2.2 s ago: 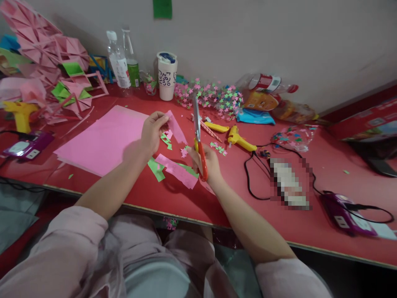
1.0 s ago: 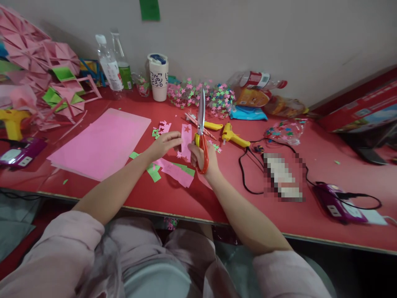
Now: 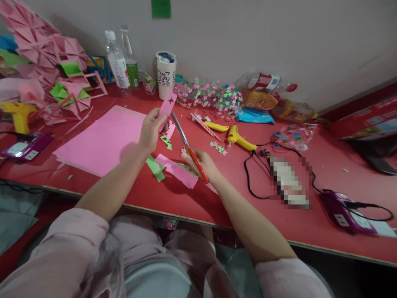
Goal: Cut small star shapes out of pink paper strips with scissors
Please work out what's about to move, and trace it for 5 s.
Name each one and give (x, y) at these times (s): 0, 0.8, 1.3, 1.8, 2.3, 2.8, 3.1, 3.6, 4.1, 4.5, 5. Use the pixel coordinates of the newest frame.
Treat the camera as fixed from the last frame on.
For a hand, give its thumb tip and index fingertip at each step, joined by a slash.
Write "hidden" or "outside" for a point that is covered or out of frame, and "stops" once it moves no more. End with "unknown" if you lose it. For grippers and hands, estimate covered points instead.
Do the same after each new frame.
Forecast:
pink paper strip with star cutouts: (166, 109) (169, 111) (170, 110) (170, 110) (169, 110) (168, 111) (168, 113) (171, 115) (173, 115) (172, 115) (168, 111)

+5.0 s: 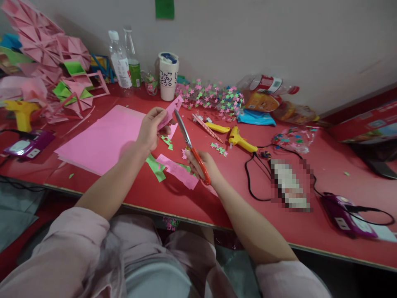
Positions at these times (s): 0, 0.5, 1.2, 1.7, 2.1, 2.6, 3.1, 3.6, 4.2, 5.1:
pink paper strip with star cutouts: (171, 112) (170, 114) (177, 107) (163, 111) (165, 112) (165, 112) (165, 111) (164, 111) (163, 113) (170, 113)
left hand: (168, 110)/(165, 116) (169, 116)/(166, 118) (180, 121)/(178, 128) (164, 114)/(166, 120) (168, 115)/(169, 124) (168, 115)/(169, 123) (167, 115)/(169, 122) (167, 114)/(167, 123) (162, 110)/(162, 120) (169, 113)/(169, 122)

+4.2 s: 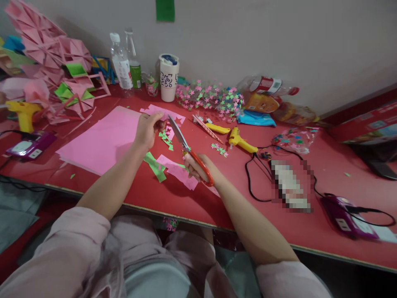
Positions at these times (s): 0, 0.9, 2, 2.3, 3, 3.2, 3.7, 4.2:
pink paper strip with star cutouts: (164, 113) (170, 114) (175, 116) (174, 116) (175, 117) (175, 117) (169, 113) (162, 107)
left hand: (162, 111)/(162, 121) (170, 114)/(170, 123) (176, 118)/(173, 132) (175, 118)/(174, 131) (176, 120)/(174, 132) (175, 118)/(174, 132) (164, 109)/(162, 126) (167, 111)/(166, 118)

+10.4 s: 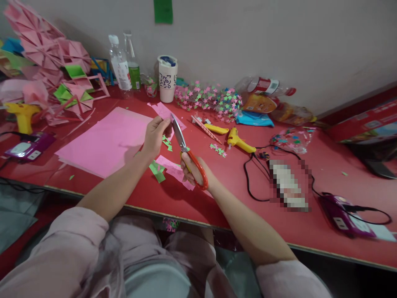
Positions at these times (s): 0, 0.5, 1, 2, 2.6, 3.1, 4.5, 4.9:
pink paper strip with star cutouts: (166, 114) (168, 115) (167, 115) (171, 109) (175, 114) (176, 115) (175, 111) (172, 109)
left hand: (170, 118)/(168, 127) (172, 119)/(170, 129) (170, 119)/(169, 127) (164, 113)/(163, 119) (165, 116)/(164, 123) (165, 118)/(166, 123) (167, 118)/(166, 122) (169, 120)/(165, 126)

